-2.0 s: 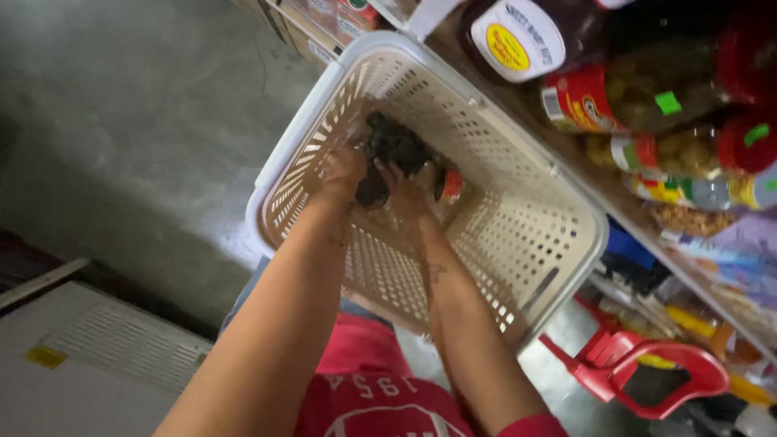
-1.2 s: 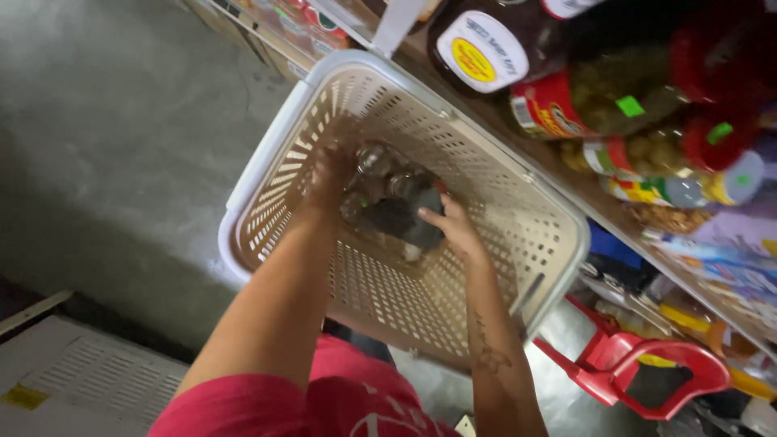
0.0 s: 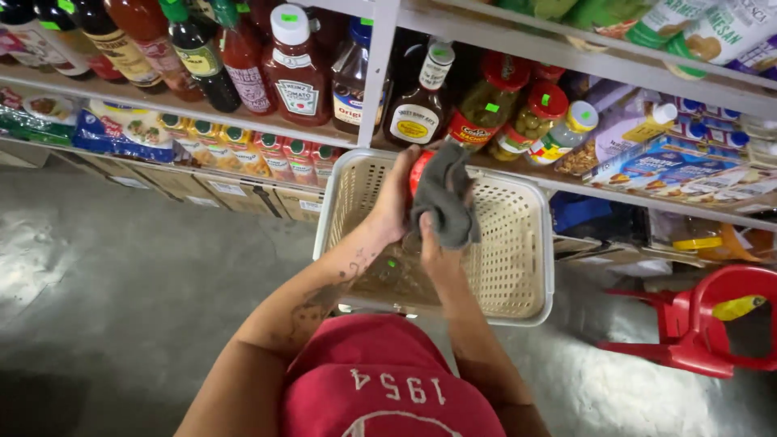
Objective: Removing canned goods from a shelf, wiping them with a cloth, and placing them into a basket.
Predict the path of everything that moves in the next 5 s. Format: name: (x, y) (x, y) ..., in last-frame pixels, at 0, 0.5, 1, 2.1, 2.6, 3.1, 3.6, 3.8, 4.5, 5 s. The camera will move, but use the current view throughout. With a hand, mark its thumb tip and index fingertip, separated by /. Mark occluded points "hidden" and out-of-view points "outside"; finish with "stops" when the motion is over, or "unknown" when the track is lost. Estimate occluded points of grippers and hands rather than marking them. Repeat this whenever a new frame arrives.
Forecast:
dark grey cloth: (447, 197) (461, 198) (518, 183) (550, 217) (486, 246) (507, 174) (515, 170) (518, 171) (514, 170) (491, 214)
red-labelled pull-tab can: (421, 174) (463, 172) (505, 171) (484, 162) (502, 184) (481, 181) (485, 180) (482, 170) (487, 170) (479, 157)
left hand: (426, 135)/(450, 144) (468, 152)/(490, 153) (515, 142)/(526, 162) (506, 209)/(471, 123) (509, 237)/(497, 142) (484, 215)/(497, 137) (504, 199)/(491, 139) (492, 184)/(482, 133) (493, 183)/(499, 130) (477, 188)/(468, 122)
right hand: (426, 209)/(445, 180) (467, 210)/(465, 169) (508, 200)/(511, 190) (587, 170)/(552, 155) (533, 165)/(524, 158) (497, 180)/(506, 165) (511, 174)/(510, 165) (516, 174)/(517, 165) (506, 172)/(518, 179) (481, 213)/(489, 193)

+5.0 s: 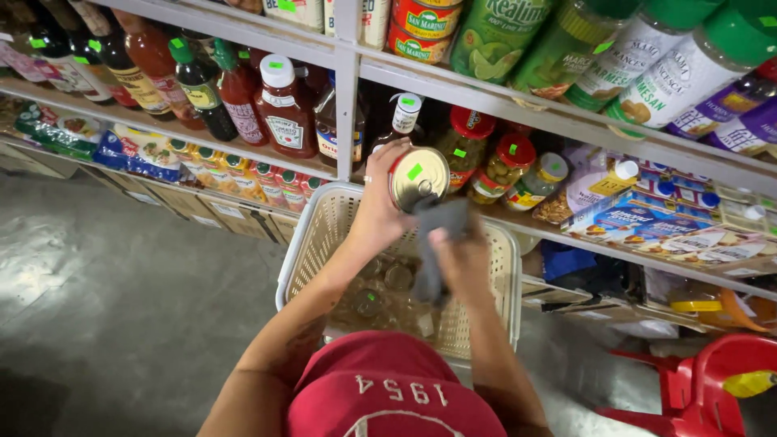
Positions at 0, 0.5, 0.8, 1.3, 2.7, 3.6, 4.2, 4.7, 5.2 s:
dark grey cloth: (437, 237) (453, 169) (431, 229) (452, 241) (451, 195) (447, 245) (437, 244) (496, 207) (437, 246)
red-labelled pull-tab can: (419, 180) (433, 207) (427, 192) (443, 200) (413, 175) (441, 196) (462, 186) (454, 213) (444, 194)
left hand: (420, 210)/(406, 147) (443, 223)/(435, 171) (441, 219)/(425, 160) (453, 231)/(444, 165) (391, 153)/(422, 153) (432, 237)/(448, 154) (463, 241)/(436, 161) (461, 260)/(455, 177) (462, 228)/(433, 174)
right hand: (427, 234)/(438, 217) (467, 163)/(452, 155) (452, 185)/(447, 188) (490, 169)/(471, 157) (469, 215)/(459, 197) (437, 204)/(437, 185) (464, 212)/(467, 200) (491, 223)/(495, 213) (476, 185)/(466, 181)

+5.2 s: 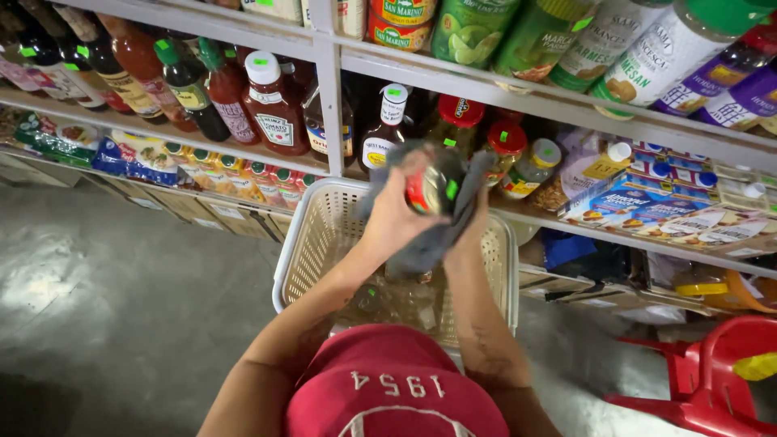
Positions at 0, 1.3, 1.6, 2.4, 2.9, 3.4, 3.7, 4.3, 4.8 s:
dark grey cloth: (431, 240) (454, 223) (422, 191) (460, 180) (427, 202) (401, 179) (393, 207) (449, 202) (478, 228)
red-labelled pull-tab can: (433, 188) (407, 176) (408, 173) (409, 165) (378, 145) (383, 172) (392, 175) (452, 179) (467, 187)
left hand: (452, 222)/(422, 168) (427, 219)/(399, 141) (439, 225)/(427, 164) (425, 206)/(408, 126) (378, 158)/(367, 114) (378, 196)/(389, 192) (375, 149)/(421, 180) (450, 182)/(452, 151) (481, 233)/(456, 146)
right hand: (468, 177)/(458, 173) (464, 182)/(451, 178) (422, 193)/(420, 183) (468, 168)/(456, 165) (463, 184)/(463, 183) (407, 169)/(423, 139) (386, 223)/(418, 201) (469, 206)/(458, 183) (477, 181)/(484, 162)

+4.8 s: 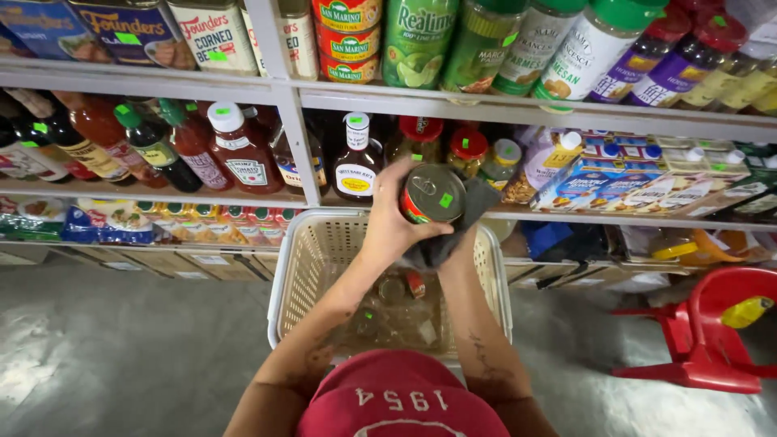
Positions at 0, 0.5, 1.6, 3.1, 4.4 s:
dark grey cloth: (452, 233) (431, 222) (432, 229) (427, 204) (442, 225)
red-labelled pull-tab can: (432, 195) (410, 199) (401, 182) (402, 200) (428, 180)
left hand: (453, 236)/(415, 159) (437, 241)/(409, 167) (373, 182)/(389, 149) (390, 176)/(411, 162) (428, 212)/(407, 152)
right hand: (442, 189)/(446, 171) (442, 192)/(462, 170) (439, 205)/(447, 205) (434, 211)/(422, 204) (445, 242)/(474, 203)

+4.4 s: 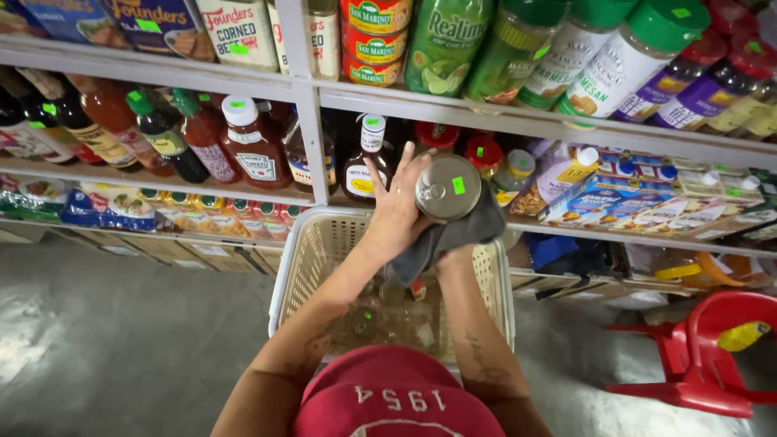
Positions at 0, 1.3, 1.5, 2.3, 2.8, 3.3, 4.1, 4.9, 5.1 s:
dark grey cloth: (455, 233) (454, 231) (466, 208) hidden hidden hidden (375, 260) stops
red-labelled pull-tab can: (446, 188) (439, 196) (430, 186) outside outside outside hidden hidden hidden
left hand: (443, 220)/(428, 159) (429, 223)/(411, 150) (444, 217)/(412, 160) outside outside outside outside (362, 312)/(355, 305) (358, 297)/(352, 286)
right hand: (458, 251)/(490, 213) (486, 180)/(467, 167) (479, 173)/(466, 158) outside outside outside outside (384, 304)/(371, 286) (372, 312)/(364, 276)

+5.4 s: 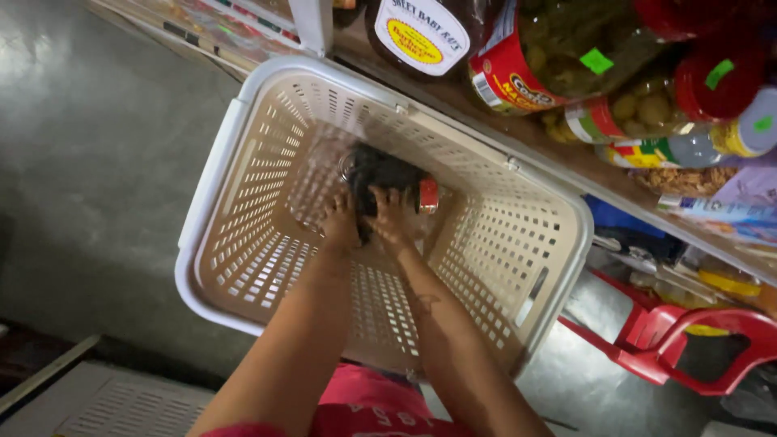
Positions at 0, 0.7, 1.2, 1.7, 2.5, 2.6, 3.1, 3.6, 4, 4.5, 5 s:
dark grey cloth: (384, 177) (379, 205) (437, 301) (388, 310) hidden hidden outside (295, 412) outside outside outside
red-labelled pull-tab can: hidden (356, 171) (331, 145) (319, 148) (366, 216) (398, 247) (435, 233) (380, 194) (367, 205) (385, 207) (390, 191)
left hand: (351, 222)/(349, 190) (364, 179)/(357, 151) (260, 104)/(337, 124) (259, 90)/(330, 104) (303, 207)/(414, 161) (376, 252)/(466, 220) (436, 246)/(487, 215) (354, 158)/(394, 158) (335, 161)/(387, 166) (354, 171)/(417, 167) (373, 149)/(411, 148)
right hand: (369, 219)/(377, 188) (404, 166)/(413, 161) (526, 213)/(545, 216) (537, 259)/(556, 266) (372, 295)/(427, 234) (380, 305)/(437, 243) (441, 282)/(475, 226) (405, 233)/(469, 202) (447, 270)/(476, 236) (377, 298)/(360, 291) (391, 288)/(378, 276)

